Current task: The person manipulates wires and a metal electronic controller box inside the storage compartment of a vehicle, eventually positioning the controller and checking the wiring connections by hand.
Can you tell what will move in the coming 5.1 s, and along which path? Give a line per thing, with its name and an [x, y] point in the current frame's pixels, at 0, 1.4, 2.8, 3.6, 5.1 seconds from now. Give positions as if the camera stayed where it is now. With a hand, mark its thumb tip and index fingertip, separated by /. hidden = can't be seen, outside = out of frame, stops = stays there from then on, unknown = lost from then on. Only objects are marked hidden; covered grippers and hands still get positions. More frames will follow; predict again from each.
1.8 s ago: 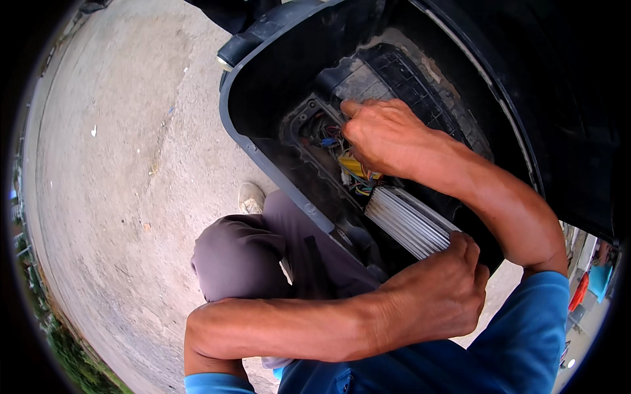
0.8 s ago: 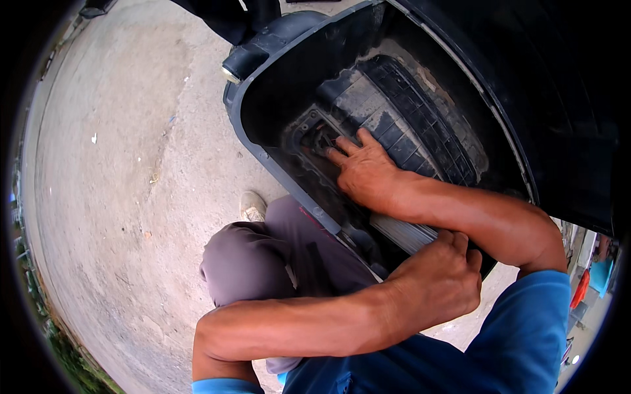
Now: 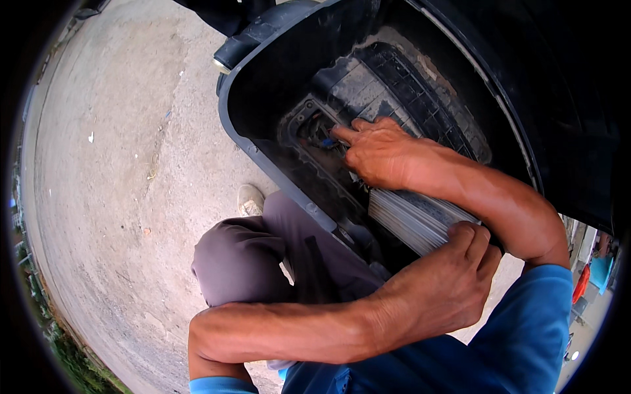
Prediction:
silver finned metal controller box: [420, 222] [299, 97] hidden [410, 198] [400, 133]
multicolored wire bundle with connectors: [335, 146] [340, 181] stops
left hand: [465, 289]/[459, 265] [311, 86]/[290, 51] [225, 95]/[225, 75] [235, 98]/[220, 82] [323, 96]/[306, 83]
right hand: [366, 172]/[359, 167] [374, 50]/[374, 51] [386, 87]/[402, 80] [401, 156]/[429, 144] [405, 103]/[399, 100]

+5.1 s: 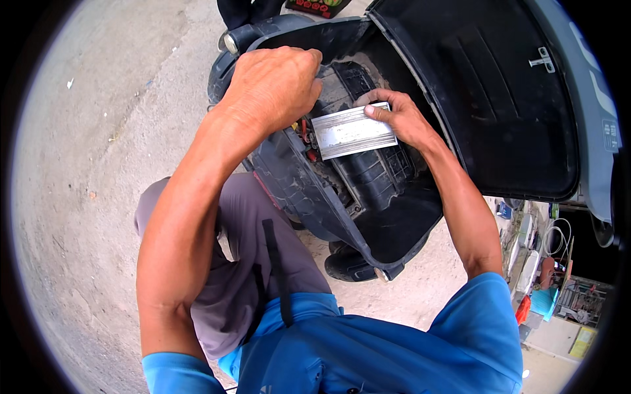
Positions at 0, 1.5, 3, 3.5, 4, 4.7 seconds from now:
silver finned metal controller box: [354, 131] [351, 127] [353, 134] [365, 172] [357, 157] [363, 184]
left hand: [309, 81]/[300, 70] [308, 83]/[298, 72] [313, 80]/[304, 70] [320, 92]/[317, 80] stops
right hand: [363, 109]/[358, 108] [364, 100]/[359, 100] [354, 99]/[353, 94] [367, 180]/[351, 144] [353, 159]/[344, 125] [347, 170]/[335, 134]

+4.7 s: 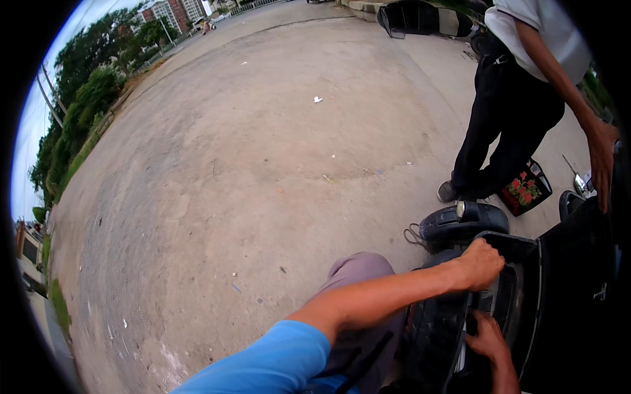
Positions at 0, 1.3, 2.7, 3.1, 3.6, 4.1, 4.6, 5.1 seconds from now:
silver finned metal controller box: [463, 350] [474, 341] [457, 349] [453, 345] stops
left hand: [485, 274]/[488, 266] [483, 261]/[486, 255] [454, 289]/[458, 295] [458, 287]/[467, 286] [464, 289]/[470, 286] [461, 285]/[471, 288] [462, 268]/[468, 267] [437, 272]/[449, 275]
right hand: [462, 336]/[472, 309] [469, 326]/[478, 309] [455, 336]/[462, 313] [457, 330]/[465, 312] [470, 303]/[464, 302] [466, 304]/[464, 307] [471, 304]/[473, 304] [474, 306]/[475, 302]

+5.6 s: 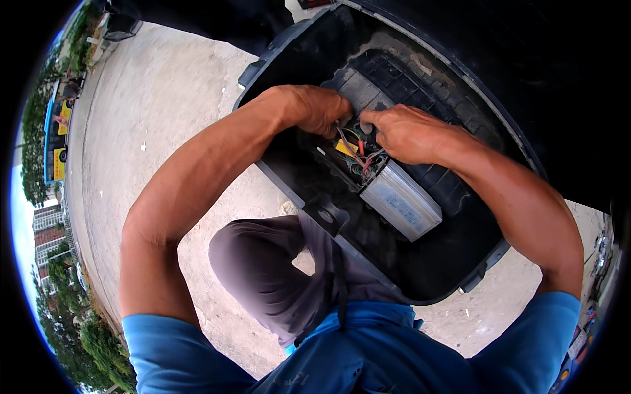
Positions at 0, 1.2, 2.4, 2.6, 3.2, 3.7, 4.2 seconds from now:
left hand: [328, 137]/[338, 126] [332, 124]/[341, 118] [349, 150]/[337, 139] [326, 160]/[328, 152] [333, 179]/[345, 167] [321, 161]/[331, 156] [327, 176]/[343, 174]
right hand: [381, 136]/[373, 121] [370, 134]/[365, 130] stops

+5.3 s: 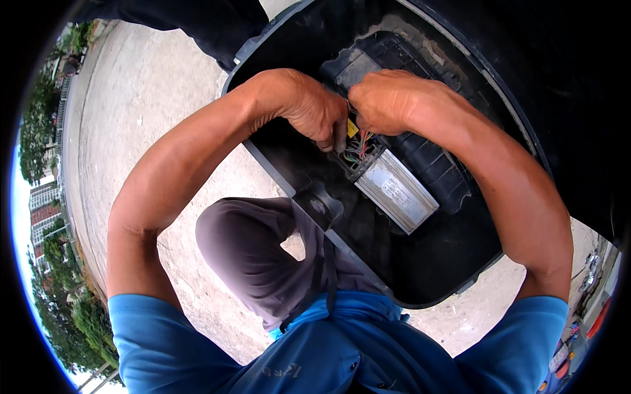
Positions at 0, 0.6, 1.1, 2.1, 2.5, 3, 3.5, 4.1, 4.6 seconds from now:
silver finned metal controller box: [397, 190] [397, 190] [391, 191] [360, 104] [301, 85] [301, 78] [304, 91] [293, 90] [296, 84]
multicolored wire bundle with connectors: [358, 140] [346, 146] [346, 141] [377, 156] [356, 135] [345, 132] [348, 139] [342, 132] [347, 132]
left hand: [323, 150]/[336, 150] [332, 139]/[338, 123] [329, 139]/[334, 132] [373, 176]/[347, 59] [287, 66]/[252, 46] [289, 48]/[267, 32] [305, 66]/[276, 39] [290, 58]/[264, 36] [299, 56]/[269, 33]
right hand: [368, 119]/[375, 114] [359, 141]/[356, 138] [379, 176]/[379, 152] [337, 58]/[349, 93] [355, 95]/[356, 99] [359, 126]/[356, 122] [356, 124]/[359, 110] [364, 140]/[368, 128] [370, 132]/[369, 118]

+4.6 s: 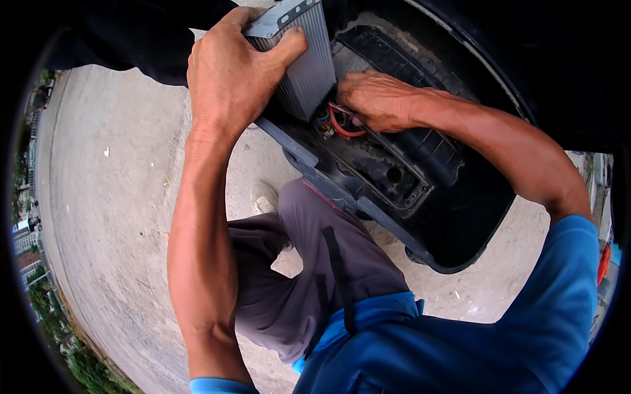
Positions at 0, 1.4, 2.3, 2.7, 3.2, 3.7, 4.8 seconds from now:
multicolored wire bundle with connectors: [338, 120] [328, 120] [330, 121] [329, 118] [331, 118] [331, 112] [324, 111]
left hand: [297, 36]/[260, 20] [296, 32]/[253, 20] [293, 31]/[252, 18] [292, 34]/[253, 19] [292, 35]/[251, 22] [265, 33]/[229, 21] [271, 27]/[237, 18]
right hand: [356, 123]/[353, 110] [349, 132]/[348, 113] [344, 123]/[349, 111] [341, 129]/[342, 106] [347, 126]/[345, 106] [345, 121]/[345, 98] [338, 150]/[319, 129]

